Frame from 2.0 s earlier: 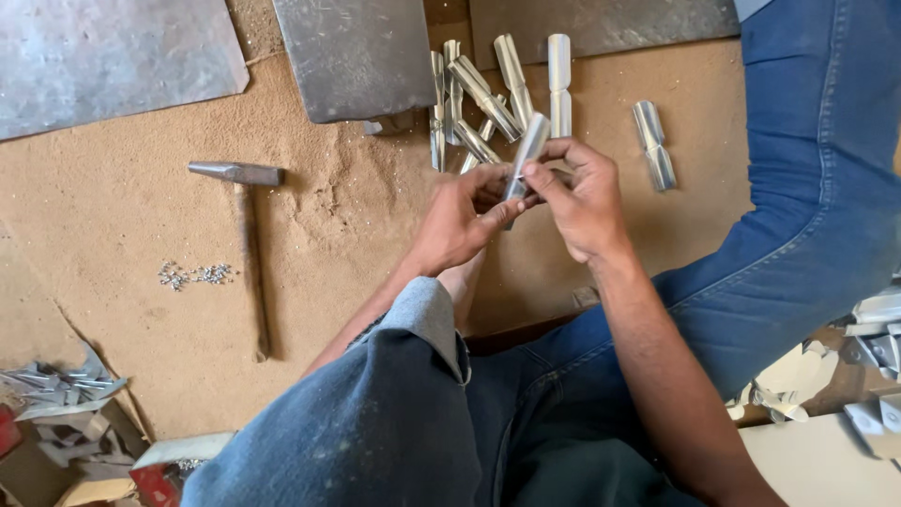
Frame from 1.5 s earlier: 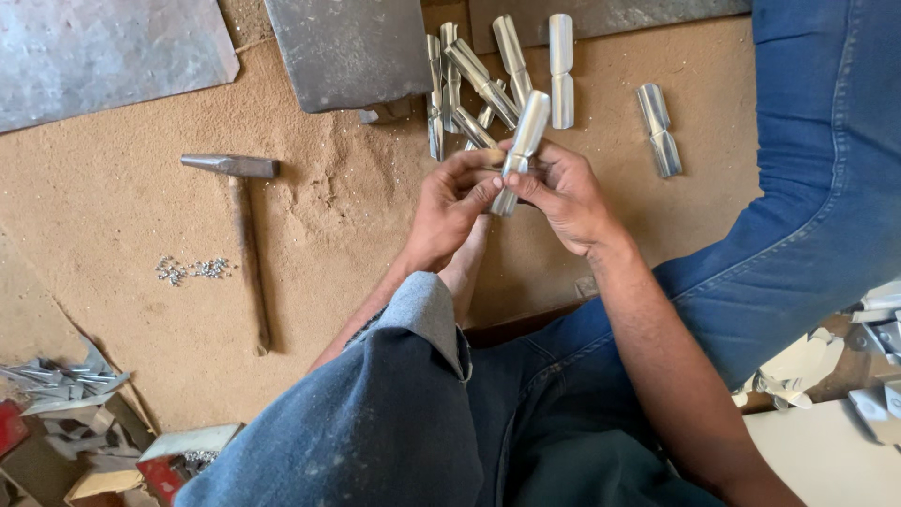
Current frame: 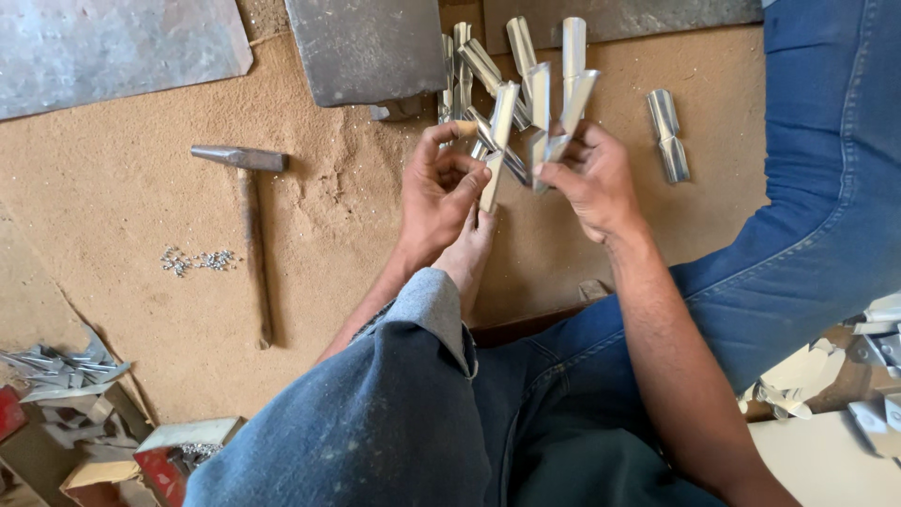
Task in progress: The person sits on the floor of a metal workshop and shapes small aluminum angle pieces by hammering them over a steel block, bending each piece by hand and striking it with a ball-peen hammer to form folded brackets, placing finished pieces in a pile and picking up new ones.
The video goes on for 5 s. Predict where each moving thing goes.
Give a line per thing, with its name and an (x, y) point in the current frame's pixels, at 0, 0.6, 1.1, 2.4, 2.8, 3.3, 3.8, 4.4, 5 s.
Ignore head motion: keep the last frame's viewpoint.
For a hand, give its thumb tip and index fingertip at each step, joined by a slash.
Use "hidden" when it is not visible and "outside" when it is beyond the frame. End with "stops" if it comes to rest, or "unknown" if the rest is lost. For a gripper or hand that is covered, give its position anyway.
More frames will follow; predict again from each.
notched folded metal strip: (496, 148) (512, 147) (522, 155) (486, 50) stops
notched folded metal strip: (667, 137) (667, 137) (667, 137) (663, 130) (575, 146) (535, 143) (544, 131) (521, 139) (508, 134)
left hand: (486, 170)/(470, 129) (499, 176)/(485, 137) (508, 188)/(504, 136) (493, 182)/(490, 150) (536, 197)/(534, 152) (520, 193)/(520, 137) (503, 178)/(489, 119) (516, 184)/(499, 125) (507, 179)/(491, 122)
right hand: (537, 167)/(550, 130) (506, 196)/(500, 161) (517, 197)/(503, 170) (648, 129)/(680, 107) (569, 122)/(578, 116) (530, 167)/(535, 118) (537, 157)/(540, 116) (517, 168)/(518, 124) (514, 167)/(511, 122)

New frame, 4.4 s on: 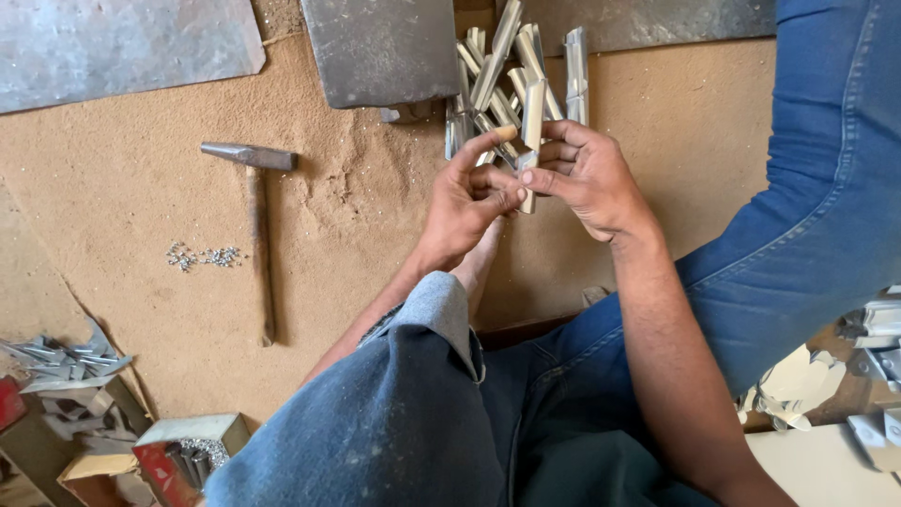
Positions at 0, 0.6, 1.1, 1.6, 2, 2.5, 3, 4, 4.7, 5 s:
wooden-handled hammer: (258, 210) (258, 210) (258, 210) (258, 210) (258, 210) (258, 210) (258, 210) (258, 210) (260, 245) (312, 247)
notched folded metal strip: (529, 148) (517, 143) (503, 158) (517, 141) (524, 124) (560, 116) (519, 144) (542, 149) (598, 147) (580, 201)
left hand: (523, 193)/(507, 134) (514, 188)/(499, 130) (492, 157)/(458, 100) (501, 199)/(524, 172) (514, 187)/(496, 121) (491, 179)/(478, 119) (508, 195)/(493, 131) (528, 196)/(524, 128) (279, 222)/(265, 211) (438, 247)/(429, 217)
right hand: (525, 177)/(527, 133) (522, 176)/(519, 130) (513, 191)/(504, 153) (535, 180)/(517, 166) (522, 169)/(515, 136) (550, 156)/(553, 127) (517, 182)/(515, 151) (567, 147)/(562, 114) (619, 131)/(594, 107) (571, 170)/(550, 132)

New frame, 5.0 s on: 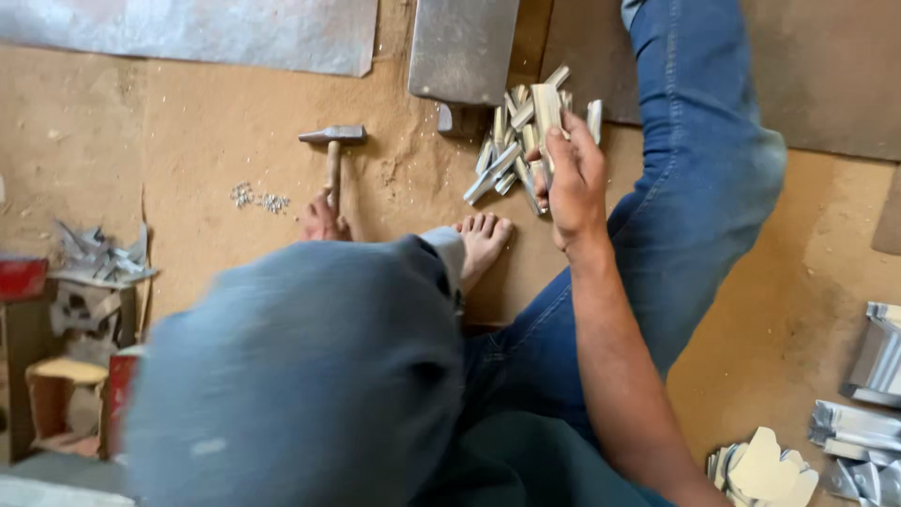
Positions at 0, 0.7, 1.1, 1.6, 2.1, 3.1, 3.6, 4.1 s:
wooden-handled hammer: (335, 176) (364, 164) (364, 164) (364, 164) (365, 157) (358, 51) (331, 7) (329, 30)
notched folded metal strip: (549, 130) (554, 83) (476, 40) (487, 51) (466, 52) (472, 55) (479, 54) (460, 43)
left hand: (438, 223)/(437, 193) (289, 203)/(268, 184) (285, 188)/(276, 178) (411, 63)/(398, 46) (385, 171)/(356, 148) (379, 125)/(362, 132) (363, 106)/(341, 102) (364, 119)/(360, 128)
right hand: (555, 140)/(545, 115) (548, 101)/(557, 85) (479, 57)/(474, 23) (483, 73)/(477, 50) (459, 68)/(455, 48) (471, 68)/(464, 58) (475, 67)/(460, 57) (457, 64)/(454, 42)

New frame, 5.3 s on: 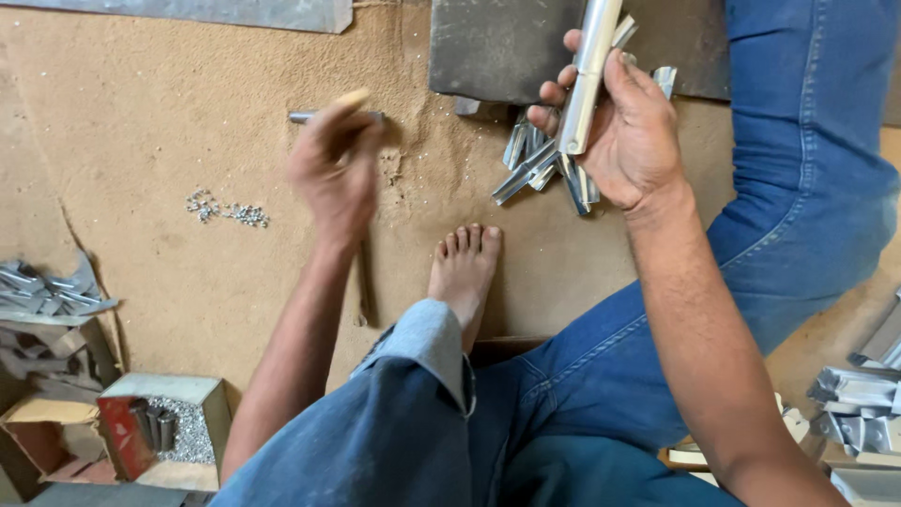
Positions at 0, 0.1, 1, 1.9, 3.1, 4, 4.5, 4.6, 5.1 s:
wooden-handled hammer: (358, 211) (358, 211) (389, 178) (410, 168) (342, 199) (342, 199) (342, 199) (342, 199) (351, 205)
notched folded metal strip: (588, 73) (582, 78) (525, 77) (530, 69) hidden hidden hidden hidden hidden
notched folded metal strip: (528, 170) (528, 170) (528, 170) (528, 170) (528, 170) (548, 80) (550, 78) (559, 70) (528, 70)
left hand: (370, 130)/(357, 101) (439, 91)/(426, 55) (387, 229)/(373, 215) (423, 212)/(393, 197) (261, 211)/(232, 203) (253, 193)/(241, 188) (484, 69)/(451, 65) (491, 78)/(456, 52) (362, 243)/(347, 239)
right hand: (623, 55)/(576, 42) (602, 65)/(573, 45) (515, 89)/(515, 48) (525, 108)/(523, 62) unknown

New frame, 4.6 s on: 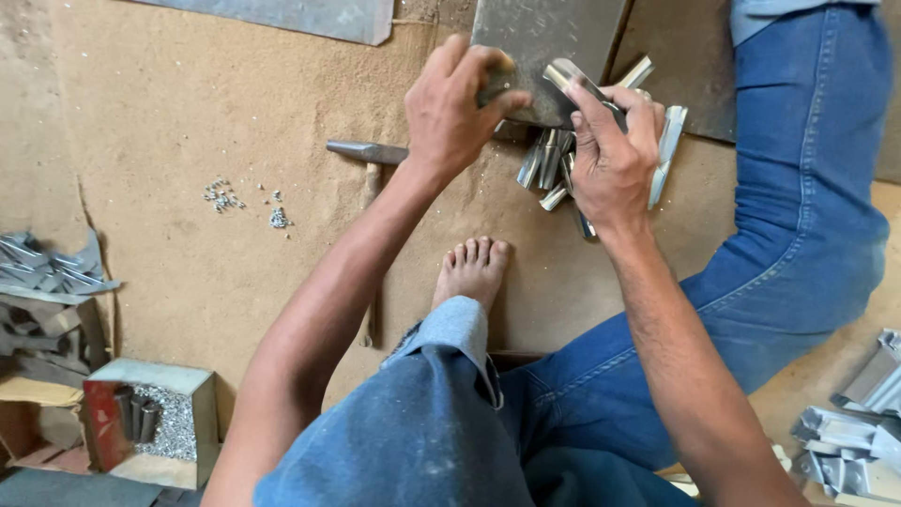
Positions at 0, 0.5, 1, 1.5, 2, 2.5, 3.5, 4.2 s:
wooden-handled hammer: (373, 186) (371, 206) (454, 159) (430, 157) (412, 134) (371, 189) (371, 189) (422, 179)
notched folded metal strip: (591, 96) (563, 93) (561, 101) (577, 110) (555, 95) (552, 98) (578, 109) (563, 106)
left hand: (518, 99)/(489, 72) (375, 245)/(361, 239) (445, 209)/(417, 202) (433, 193)/(405, 184) (413, 175)/(398, 170) (261, 188)/(242, 171) (457, 135)/(428, 98) (412, 233)/(392, 216)
right hand: (569, 114)/(568, 86) (549, 111)/(545, 89) (555, 116)/(544, 100) (561, 122)/(549, 107) (552, 116)/(546, 97) (576, 105)/(593, 83) (585, 114)/(583, 98) (560, 104)/(562, 100)

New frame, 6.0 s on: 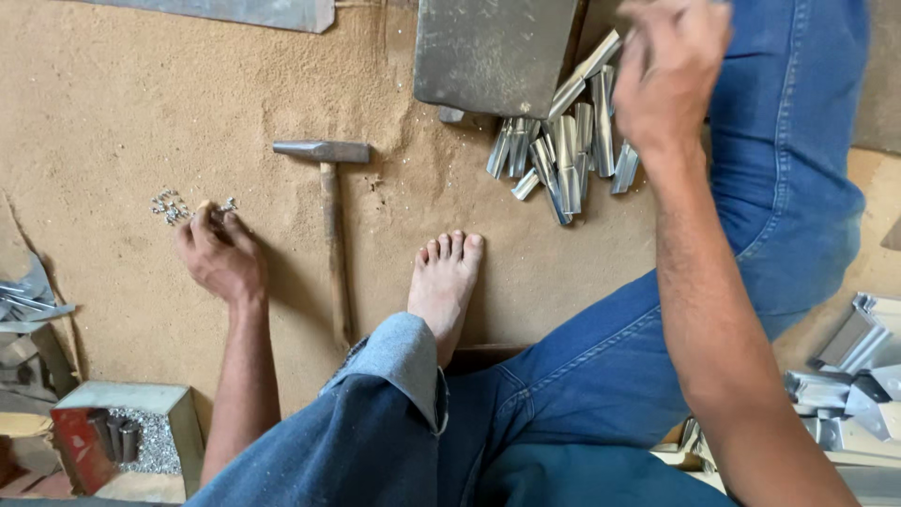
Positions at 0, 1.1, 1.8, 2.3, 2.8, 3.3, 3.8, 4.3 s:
wooden-handled hammer: (332, 208) (332, 208) (332, 208) (332, 208) (332, 208) (323, 215) (394, 174) (394, 147)
notched folded metal strip: (584, 73) (553, 113) (554, 88) (558, 105) (543, 100) (518, 86) (524, 94) (512, 92)
left hand: (225, 211)/(202, 204) (444, 80)/(438, 49) (422, 163)/(420, 138) (433, 78)/(434, 61) (453, 79)/(433, 32) (337, 242)/(313, 230) (394, 200)/(365, 187) (395, 183)/(363, 182)
right hand: (629, 62)/(614, 30) (546, 122)/(556, 79) (545, 91)/(558, 62) (548, 111)/(562, 77) (532, 106)/(545, 73) (498, 95)/(509, 59) (492, 100)/(496, 67) (495, 106)/(492, 72)

